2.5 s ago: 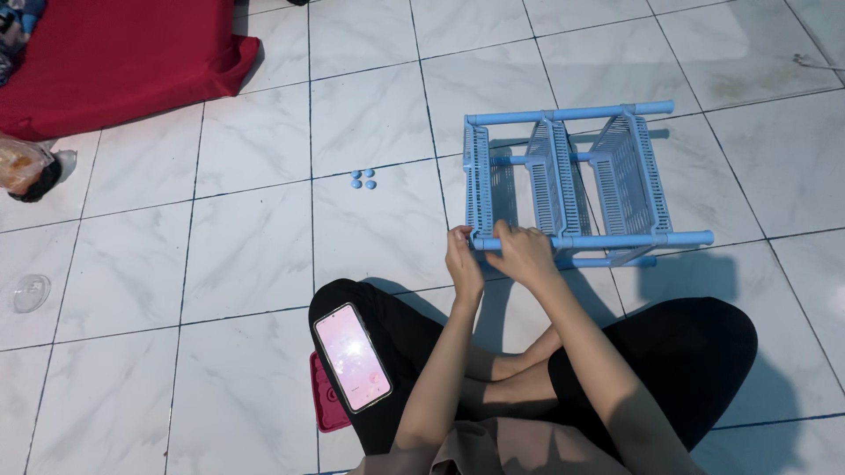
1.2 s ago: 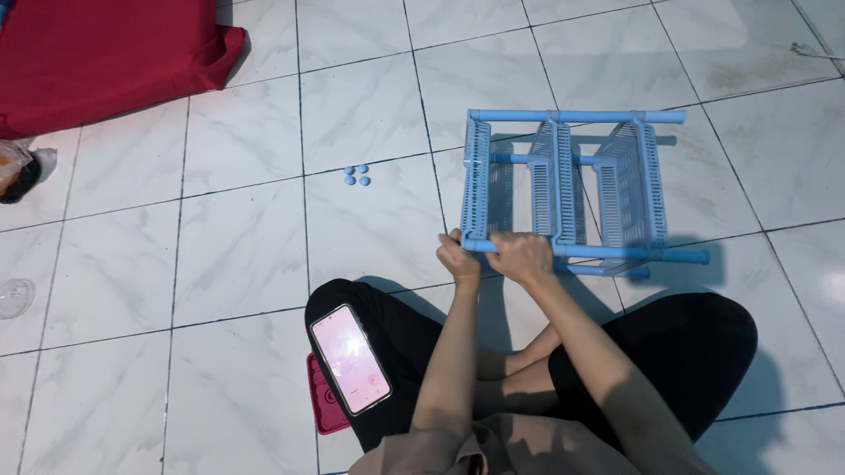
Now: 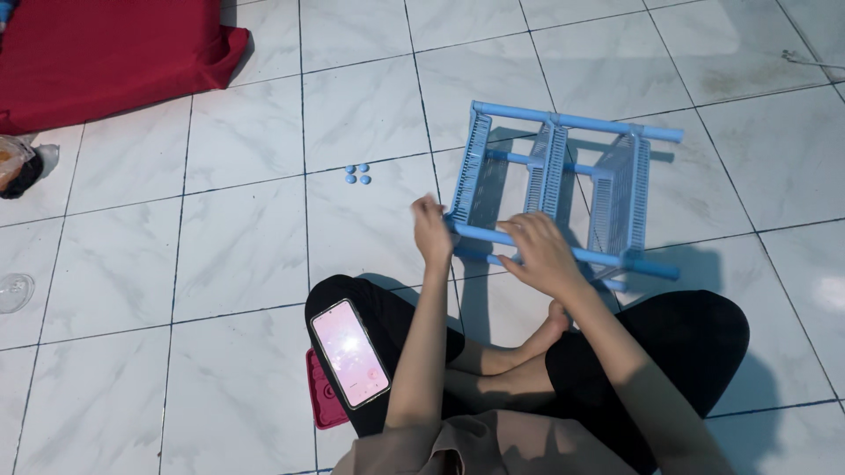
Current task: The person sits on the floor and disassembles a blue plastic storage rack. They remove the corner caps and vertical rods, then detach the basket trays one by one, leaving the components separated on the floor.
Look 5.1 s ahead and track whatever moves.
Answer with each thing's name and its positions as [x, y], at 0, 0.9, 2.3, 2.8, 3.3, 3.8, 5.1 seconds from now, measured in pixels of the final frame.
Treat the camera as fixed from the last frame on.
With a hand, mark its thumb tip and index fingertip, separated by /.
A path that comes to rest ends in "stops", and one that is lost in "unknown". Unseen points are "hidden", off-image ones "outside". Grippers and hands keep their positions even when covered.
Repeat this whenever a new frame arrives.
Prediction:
blue plastic storage rack: [565, 193] [555, 162] [521, 168] [504, 162] [502, 159] stops
blue plastic basket tray: [471, 172] [503, 105] [601, 179] [588, 182] [594, 184] [590, 182] [585, 185]
left hand: [429, 200]/[436, 206] [517, 202]/[487, 168] [439, 220]/[451, 194] [552, 249]/[559, 224] [548, 240]/[539, 236] [542, 236]/[534, 235] [457, 243]/[463, 222]
right hand: [502, 259]/[503, 226] [536, 278]/[551, 254] [633, 238]/[619, 229] [594, 238]/[579, 230] [608, 239]/[596, 233] [608, 237]/[593, 229] [554, 272]/[563, 260]

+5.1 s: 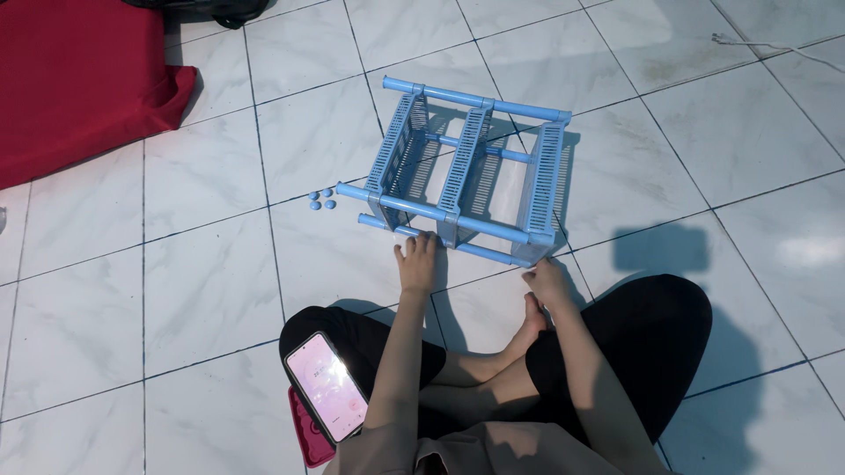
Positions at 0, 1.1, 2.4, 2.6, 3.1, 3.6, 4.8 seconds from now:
blue plastic storage rack: [457, 172] [457, 174] [452, 182] [453, 181] [450, 156] [446, 153] [441, 173]
blue plastic basket tray: [544, 187] [562, 184] [554, 181] [554, 181] [544, 153] [535, 150] [527, 173]
left hand: [427, 256]/[430, 234] [420, 224]/[429, 212] [426, 258]/[424, 237] [427, 254]/[426, 244] [425, 241]/[424, 231] [423, 230]/[420, 222] [506, 230]/[495, 224]
right hand: [525, 275]/[532, 262] [569, 230]/[564, 214] [522, 260]/[531, 249] [523, 257]/[529, 246] [531, 235]/[535, 223] [543, 224]/[546, 211] [547, 223]/[542, 218]

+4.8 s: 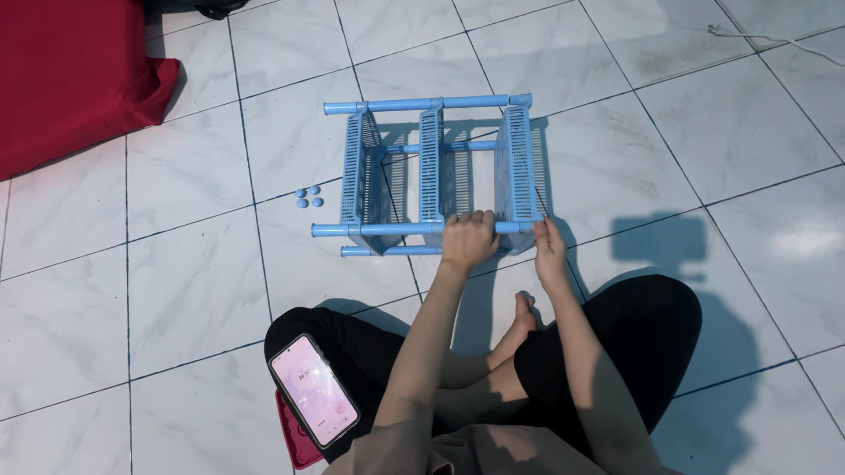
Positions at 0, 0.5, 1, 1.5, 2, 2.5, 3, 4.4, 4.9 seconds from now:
blue plastic basket tray: [518, 172] [525, 171] [519, 172] [520, 176] [517, 175] [515, 178] [535, 174] [531, 173] [530, 168]
left hand: [497, 231]/[485, 226] [492, 230]/[482, 227] [481, 253]/[482, 230] [452, 279]/[465, 253] [447, 272]/[455, 244] [454, 257]/[448, 245] [469, 230]/[460, 217] [499, 214]/[490, 210] [500, 204]/[487, 203]
right hand: [539, 223]/[534, 217] [553, 218]/[540, 214] [538, 222]/[532, 219] [511, 267]/[517, 249] [506, 262]/[514, 261] [511, 247]/[514, 245] [550, 228]/[538, 217] [553, 200]/[538, 204] [552, 190]/[541, 198]

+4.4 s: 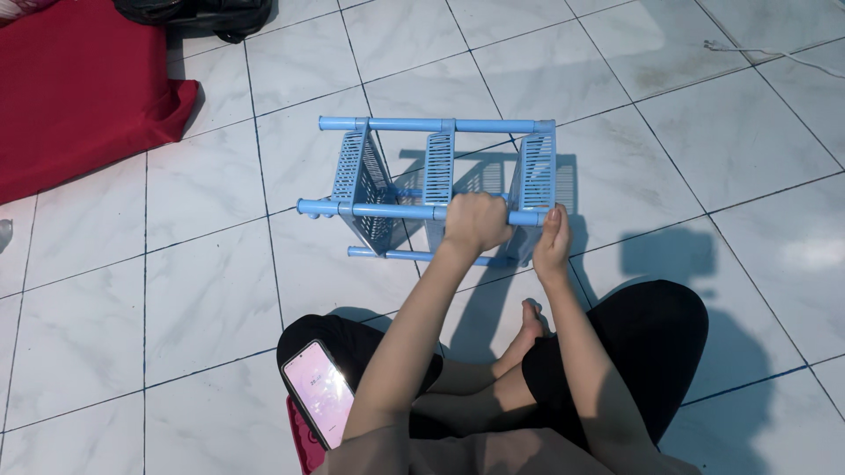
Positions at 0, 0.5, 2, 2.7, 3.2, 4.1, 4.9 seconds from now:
blue plastic storage rack: [432, 187] [430, 185] [427, 173] [421, 176] [411, 169] [414, 170] [412, 163]
blue plastic basket tray: [532, 185] [531, 180] [532, 173] [528, 181] [530, 182] [529, 182] [548, 194]
left hand: [501, 224]/[492, 220] [502, 215]/[490, 213] [508, 212]/[505, 205] [491, 219]/[491, 215] [483, 214]/[483, 211] [490, 211]/[490, 211] [492, 209]/[491, 210]
right hand: [554, 211]/[540, 215] [552, 201]/[542, 209] [540, 200]/[527, 203] [546, 194]/[534, 197] [547, 196]/[536, 201] [510, 248]/[522, 233] [520, 242]/[527, 236]

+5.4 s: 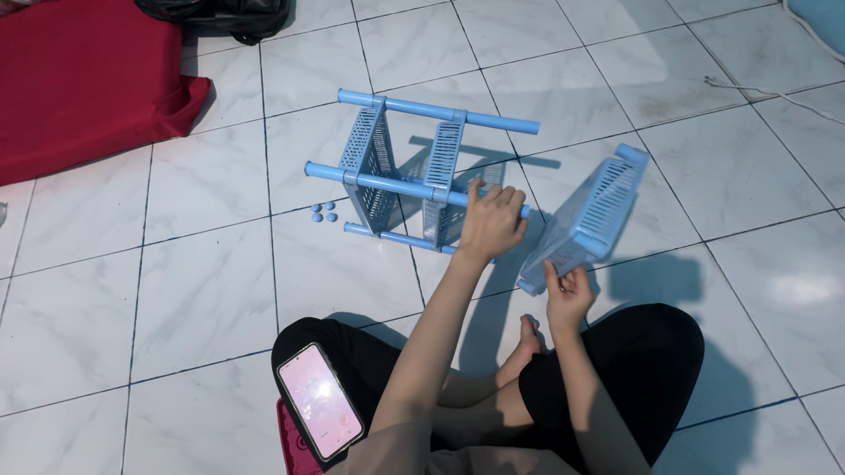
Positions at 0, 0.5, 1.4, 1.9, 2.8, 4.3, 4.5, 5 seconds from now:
blue plastic storage rack: [422, 172] [454, 171] [463, 158] stops
blue plastic basket tray: [588, 218] [637, 235] [467, 342] [347, 331] [246, 232] [265, 228] [265, 228] [271, 235]
left hand: [521, 217]/[517, 206] [567, 206]/[572, 183] [387, 357]/[361, 314] [316, 380]/[299, 354] [246, 282]/[249, 281] [262, 279]/[262, 286] [263, 280]/[261, 289] [263, 286]/[261, 299]
right hand: [547, 266]/[555, 260] [581, 281]/[594, 279] [484, 398]/[485, 382] [416, 349]/[400, 348] [482, 324]/[481, 300] [470, 324]/[465, 305] stops

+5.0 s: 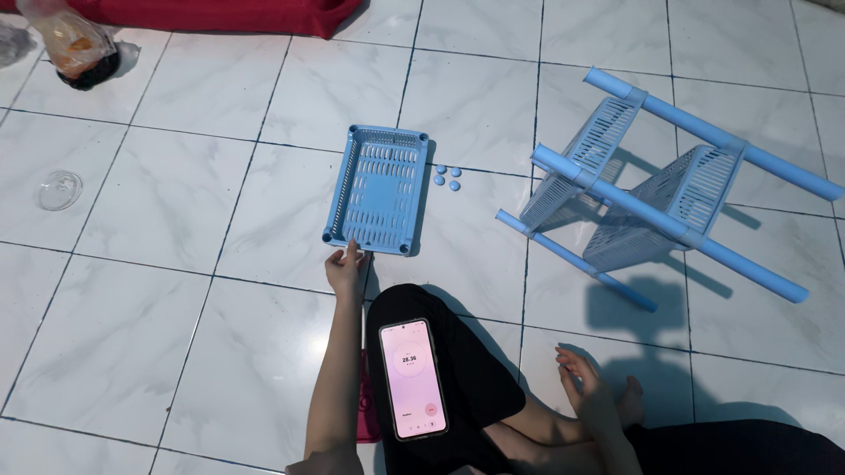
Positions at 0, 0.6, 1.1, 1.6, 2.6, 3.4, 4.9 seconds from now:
blue plastic storage rack: [654, 189] [654, 189] [654, 189] [654, 189] [662, 201] [666, 209] [621, 244]
left hand: [353, 242]/[344, 251] [367, 247]/[362, 236] [538, 332]/[533, 314] [605, 258]/[616, 216] [670, 239]/[651, 212] [664, 235]/[636, 215] [525, 258]/[520, 258]
right hand: [561, 371]/[560, 349] [563, 371]/[564, 348] [563, 378]/[560, 359] [548, 384]/[545, 367] [553, 378]/[555, 361] [626, 335]/[642, 327] [739, 291]/[748, 286]

